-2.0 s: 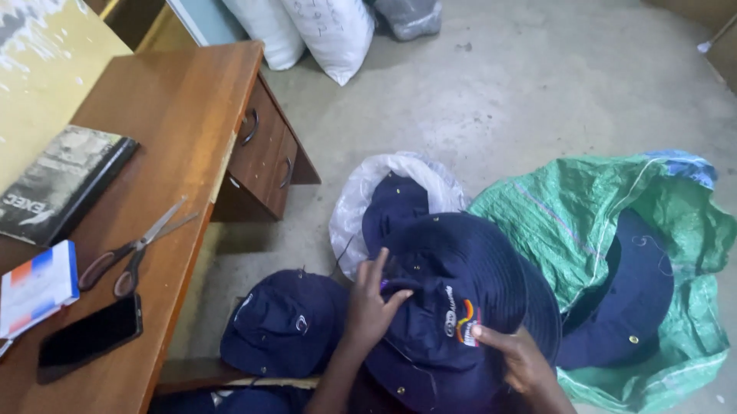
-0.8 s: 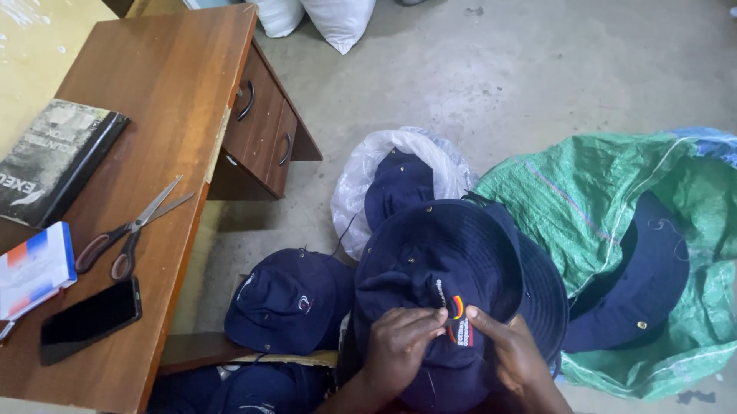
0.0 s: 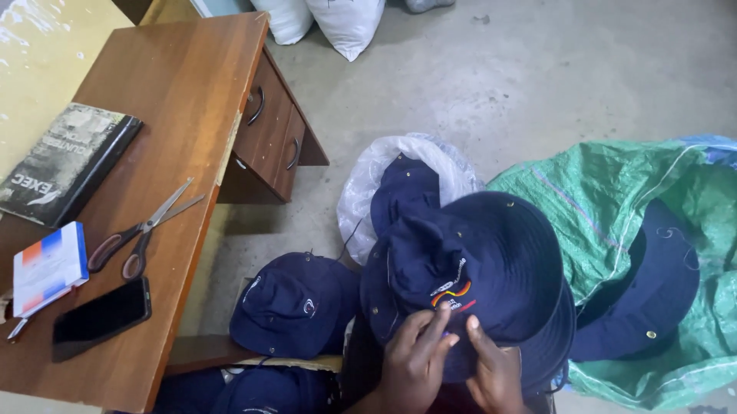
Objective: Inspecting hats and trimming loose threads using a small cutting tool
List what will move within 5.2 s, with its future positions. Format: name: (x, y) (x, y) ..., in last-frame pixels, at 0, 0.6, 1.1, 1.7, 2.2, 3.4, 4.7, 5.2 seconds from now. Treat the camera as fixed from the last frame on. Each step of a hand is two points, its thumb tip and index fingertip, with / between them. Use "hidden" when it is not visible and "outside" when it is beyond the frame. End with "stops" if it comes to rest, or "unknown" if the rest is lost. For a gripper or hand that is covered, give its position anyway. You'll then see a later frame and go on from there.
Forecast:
navy bucket hat with embroidered logos: (466, 282) (466, 280) (467, 278) (464, 279) (466, 280) (466, 279) (453, 295) (444, 300)
small purple thread snips: (444, 325) (447, 323) (449, 321) (444, 319) (447, 319) (447, 320) (431, 316) (415, 313)
left hand: (452, 339)/(447, 309) (453, 333)/(443, 305) (452, 334)/(445, 306) (445, 331)/(438, 305) (444, 330)/(442, 305) (448, 329)/(441, 307) (427, 330)/(434, 293) (426, 313)/(415, 265)
right hand: (474, 326)/(465, 316) (473, 325)/(465, 310) (476, 325)/(464, 312) (474, 322)/(458, 321) (475, 323)/(463, 309) (474, 325)/(463, 312) (494, 323)/(469, 316) (481, 319)/(455, 317)

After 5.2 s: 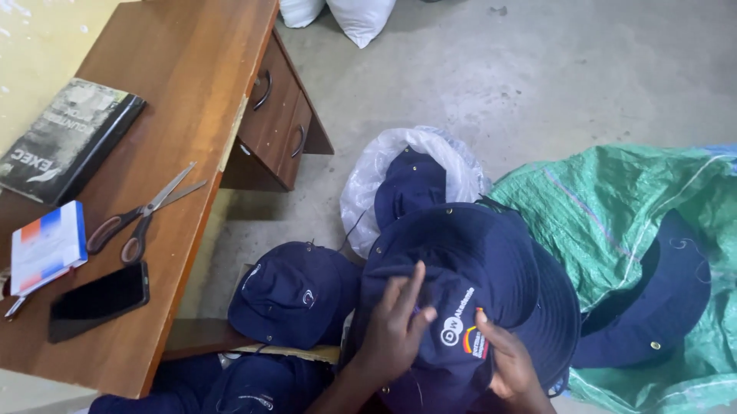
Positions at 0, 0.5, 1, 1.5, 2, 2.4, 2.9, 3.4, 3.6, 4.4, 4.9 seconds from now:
small purple thread snips: (419, 313) (428, 337) (418, 332) (426, 328) (428, 328) (428, 329) (429, 329) (414, 325) (425, 329) (425, 332) (414, 326)
left hand: (430, 313)/(422, 265) (426, 350)/(431, 328) (422, 348)/(437, 334) (429, 339)/(433, 327) (427, 335)/(429, 324) (429, 337)/(432, 326) (429, 337)/(434, 327) (429, 336)/(435, 321) (436, 341)/(441, 326) (432, 337)/(435, 328) (431, 337)/(433, 319)
right hand: (483, 321)/(457, 318) (486, 312)/(455, 316) (486, 313)/(456, 320) (485, 313)/(455, 319) (486, 311)/(452, 315) (486, 313)/(453, 318) (484, 314)/(454, 318) (483, 318)/(460, 327) (475, 323)/(453, 325) (471, 331)/(455, 328) (469, 332)/(456, 324)

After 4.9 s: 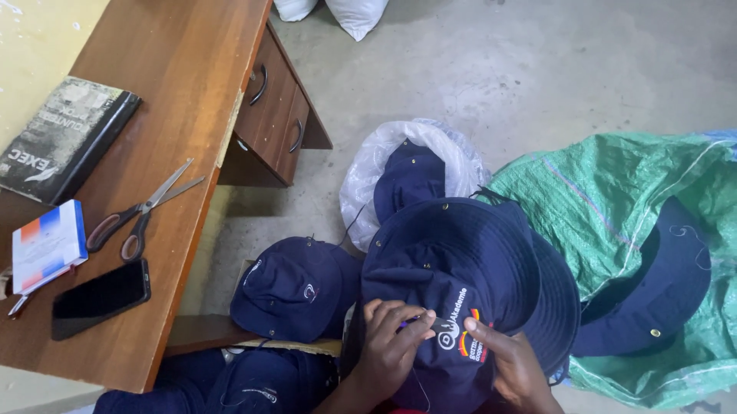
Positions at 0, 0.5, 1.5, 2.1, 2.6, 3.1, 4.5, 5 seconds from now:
navy bucket hat with embroidered logos: (449, 299) (449, 299) (453, 297) (453, 297) (452, 298) (453, 296) (457, 285) (494, 291)
small purple thread snips: (416, 322) (424, 322) (421, 339) (443, 345) (434, 342) hidden (405, 303) (402, 315)
left hand: (432, 333)/(434, 315) (430, 330)/(429, 318) (442, 350)/(438, 325) (445, 355)/(443, 332) (437, 347)/(434, 322) (430, 345)/(440, 325) (425, 306)/(429, 290) (434, 309)/(425, 310)
right hand: (471, 327)/(458, 319) (466, 332)/(455, 319) (483, 327)/(465, 326) (475, 329)/(465, 318) (477, 332)/(463, 329) (472, 351)/(465, 329) (519, 351)/(500, 349) unknown

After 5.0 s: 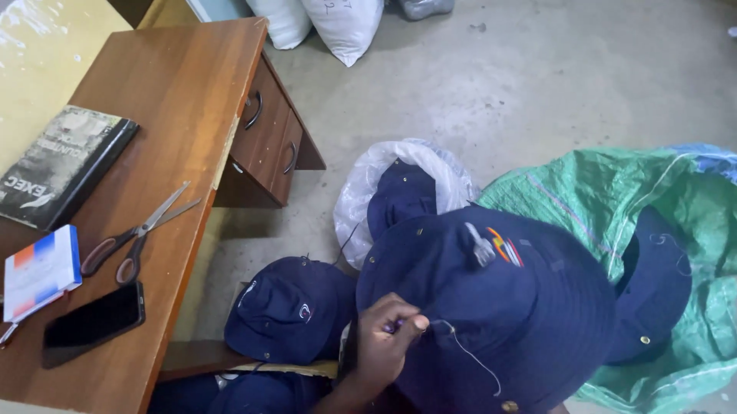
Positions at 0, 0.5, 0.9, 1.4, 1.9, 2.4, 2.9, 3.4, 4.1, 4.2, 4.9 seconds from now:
navy bucket hat with embroidered logos: (484, 301) (442, 315) (441, 308) (449, 302) stops
small purple thread snips: (395, 328) (417, 325) (411, 323) (398, 336) (402, 329) (403, 327) (403, 325) (406, 327) (414, 333) (412, 331) (363, 305)
left hand: (426, 321)/(418, 323) (432, 330)/(432, 292) (420, 323)/(423, 284) (407, 345)/(418, 306) (407, 344)/(413, 322) (410, 344)/(416, 323) (409, 341)/(417, 321) (408, 342)/(416, 324) (415, 337)/(418, 326) (414, 338)/(417, 327) (397, 318)/(389, 283)

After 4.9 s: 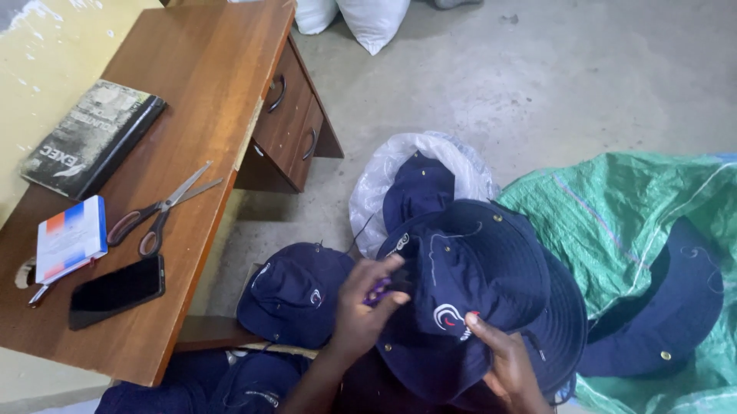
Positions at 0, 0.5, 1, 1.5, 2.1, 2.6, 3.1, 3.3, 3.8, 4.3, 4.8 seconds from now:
navy bucket hat with embroidered logos: (461, 293) (464, 287) (465, 287) (467, 289) (463, 293) (463, 295) (460, 293) (461, 294) (462, 288) (486, 286) (487, 283)
small purple thread snips: (379, 291) (399, 303) (419, 314) (419, 312) (404, 283) (403, 282) (400, 287) (408, 285) (381, 270) (392, 248) (405, 259)
left hand: (412, 306)/(406, 271) (383, 289)/(376, 266) (436, 322)/(438, 288) (432, 325)/(436, 294) (423, 280)/(424, 272) (422, 270)/(412, 280) (431, 296)/(424, 270) (438, 297)/(432, 270) (415, 274)/(413, 270) (410, 248)/(411, 245) (423, 253)/(423, 257)
right hand: (471, 323)/(457, 309) (475, 333)/(466, 325) (480, 340)/(466, 338) (477, 344)/(464, 332) (478, 349)/(459, 343) (501, 361)/(478, 341) (507, 349)/(486, 325) (507, 347)/(484, 321) (539, 353)/(507, 325) (550, 320)/(546, 311) (584, 296)/(601, 288)

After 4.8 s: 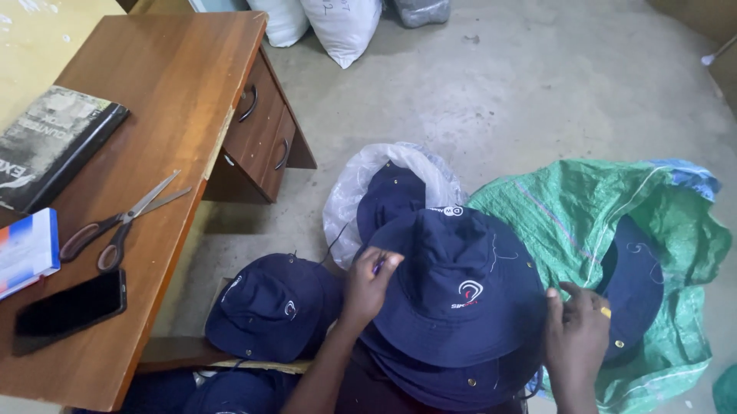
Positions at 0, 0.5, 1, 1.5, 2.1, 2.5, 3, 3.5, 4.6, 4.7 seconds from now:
navy bucket hat with embroidered logos: (458, 285) (453, 283) (443, 272) (446, 269) (471, 289) (452, 281) (458, 272) (464, 293) stops
small purple thread snips: (379, 266) (410, 221) (399, 246) (428, 343) (477, 397) (444, 363) (440, 357) (411, 308) stops
left hand: (396, 259)/(397, 262) (423, 226)/(414, 240) (417, 241)/(408, 244) (434, 338)/(449, 324) (474, 401)/(475, 399) (430, 361)/(447, 354) (460, 382)/(470, 343) (414, 322)/(415, 283) (426, 324)/(434, 296) (425, 323)/(434, 295)
right hand: (548, 294)/(563, 285) (480, 218)/(491, 233) (494, 220)/(497, 234) (515, 370)/(505, 380) (450, 350)/(438, 330) (476, 377)/(446, 365) (505, 357)/(462, 372) (472, 361)/(462, 325) (460, 364)/(458, 334) (464, 353)/(457, 328)

